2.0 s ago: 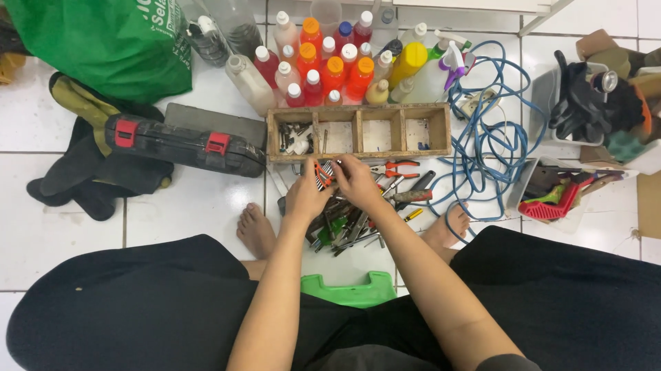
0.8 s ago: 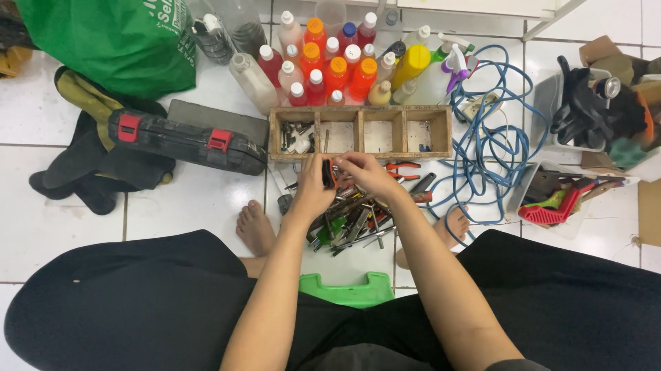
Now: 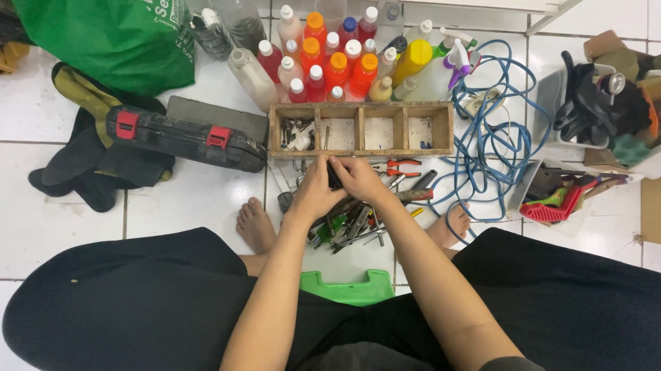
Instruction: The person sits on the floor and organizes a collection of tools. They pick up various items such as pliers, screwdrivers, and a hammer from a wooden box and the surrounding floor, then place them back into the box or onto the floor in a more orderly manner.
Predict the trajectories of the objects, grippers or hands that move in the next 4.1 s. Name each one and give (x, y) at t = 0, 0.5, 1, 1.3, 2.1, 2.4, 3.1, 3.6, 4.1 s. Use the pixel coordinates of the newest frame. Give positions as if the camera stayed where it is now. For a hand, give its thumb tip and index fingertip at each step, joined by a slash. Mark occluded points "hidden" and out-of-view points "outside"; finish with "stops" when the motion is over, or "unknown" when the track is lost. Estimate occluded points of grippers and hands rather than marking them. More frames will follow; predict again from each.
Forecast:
black and orange hex key holder: (334, 176) (338, 177) (334, 170) (339, 177) (347, 173) (337, 185) (318, 203) (309, 205) (305, 198)
bunch of long hex keys: (343, 164) (349, 161) (351, 146) (359, 155) (377, 142) (438, 123) (317, 169) (313, 172) (322, 175)
left hand: (349, 191)/(333, 166) (360, 190)/(341, 169) (357, 180)/(343, 164) (360, 190)/(345, 169) (367, 185)/(348, 158) (350, 197)/(336, 189) (330, 207)/(310, 191) (321, 210)/(304, 197) (322, 204)/(305, 195)
right hand: (332, 160)/(331, 176) (355, 144)/(361, 165) (330, 154)/(329, 146) (349, 136)/(320, 157) (359, 134)/(340, 156) (449, 92)/(431, 127) (334, 180)/(326, 165) (335, 177)/(328, 175) (350, 179)/(349, 181)

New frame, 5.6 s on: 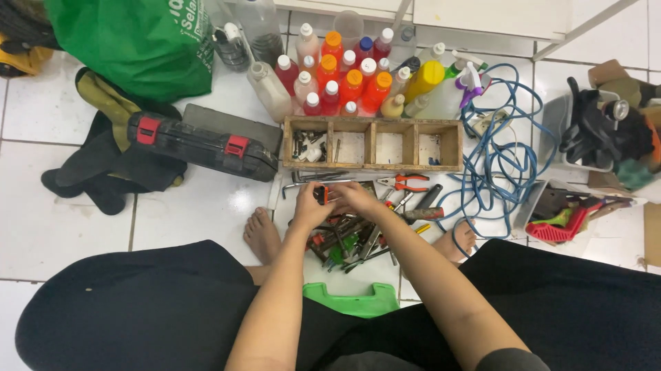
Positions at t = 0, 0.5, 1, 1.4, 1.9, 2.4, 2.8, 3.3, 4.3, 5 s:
black and orange hex key holder: (321, 195) (350, 199) (368, 179) (368, 179) (368, 179) (368, 178) (385, 185) (332, 186) stops
green hex key holder: (343, 248) (343, 248) (343, 248) (343, 248) hidden hidden hidden hidden (342, 165) (357, 175)
bunch of short hex keys: hidden hidden hidden hidden hidden hidden hidden hidden (334, 152) (366, 181)
rusty locking pliers: (410, 214) (410, 214) (410, 214) (410, 214) (385, 204) (393, 222) stops
left hand: (332, 205)/(323, 189) (370, 221)/(352, 195) (356, 249)/(341, 208) (359, 247)/(343, 207) (348, 251)/(341, 224) (335, 242)/(343, 231) (337, 247)/(339, 250) (346, 235)/(346, 231) (354, 146)/(352, 147) (368, 196)/(356, 180)
right hand: (330, 187)/(327, 187) (353, 202)/(353, 190) (377, 193)/(374, 187) (393, 232)/(400, 202) (384, 240)/(391, 226) (373, 198)/(365, 184) (388, 195)/(392, 186) (346, 202)/(345, 177) (342, 196)/(332, 184) (361, 191)/(364, 184)

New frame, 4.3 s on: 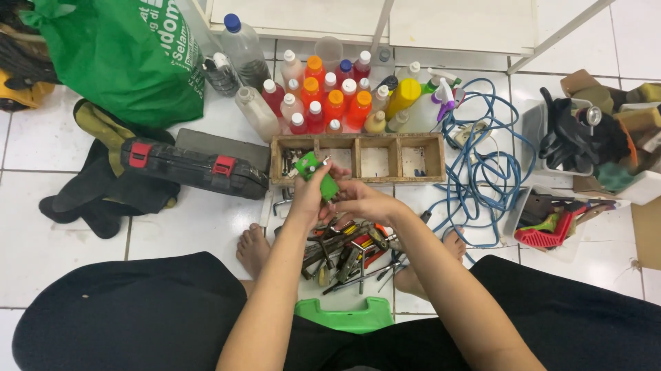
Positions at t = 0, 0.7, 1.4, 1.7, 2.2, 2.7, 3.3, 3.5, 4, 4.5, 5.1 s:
green hex key holder: (321, 179) (340, 189) (344, 195) (337, 197) (335, 188) (328, 182) (344, 191) (350, 194) (367, 208) (373, 194) (373, 194)
bunch of short hex keys: (313, 168) (348, 194) (357, 185) (361, 181) (391, 173) (405, 195) (396, 194) (404, 193) stops
rusty locking pliers: (381, 234) (381, 234) (381, 234) (381, 234) (381, 234) (381, 234) (381, 234) (381, 234) (381, 234) (381, 234) (371, 221)
left hand: (335, 161)/(334, 162) (353, 209)/(341, 194) (358, 205)/(346, 191) (347, 209)/(342, 199) (350, 197)/(341, 186) (345, 179)/(338, 176) (345, 189)/(346, 188) (352, 195)/(346, 188) (333, 227)/(320, 219) (330, 243)/(327, 220) (330, 240)/(331, 232)
right hand: (326, 210)/(317, 199) (347, 205)/(350, 198) (346, 208)/(348, 211) (371, 182)/(373, 188) (397, 171)/(412, 183) (411, 183)/(421, 200) (410, 191)/(398, 197) (385, 204)/(379, 204) (374, 208)/(376, 209) (394, 204)/(398, 198) (371, 232)/(378, 228)

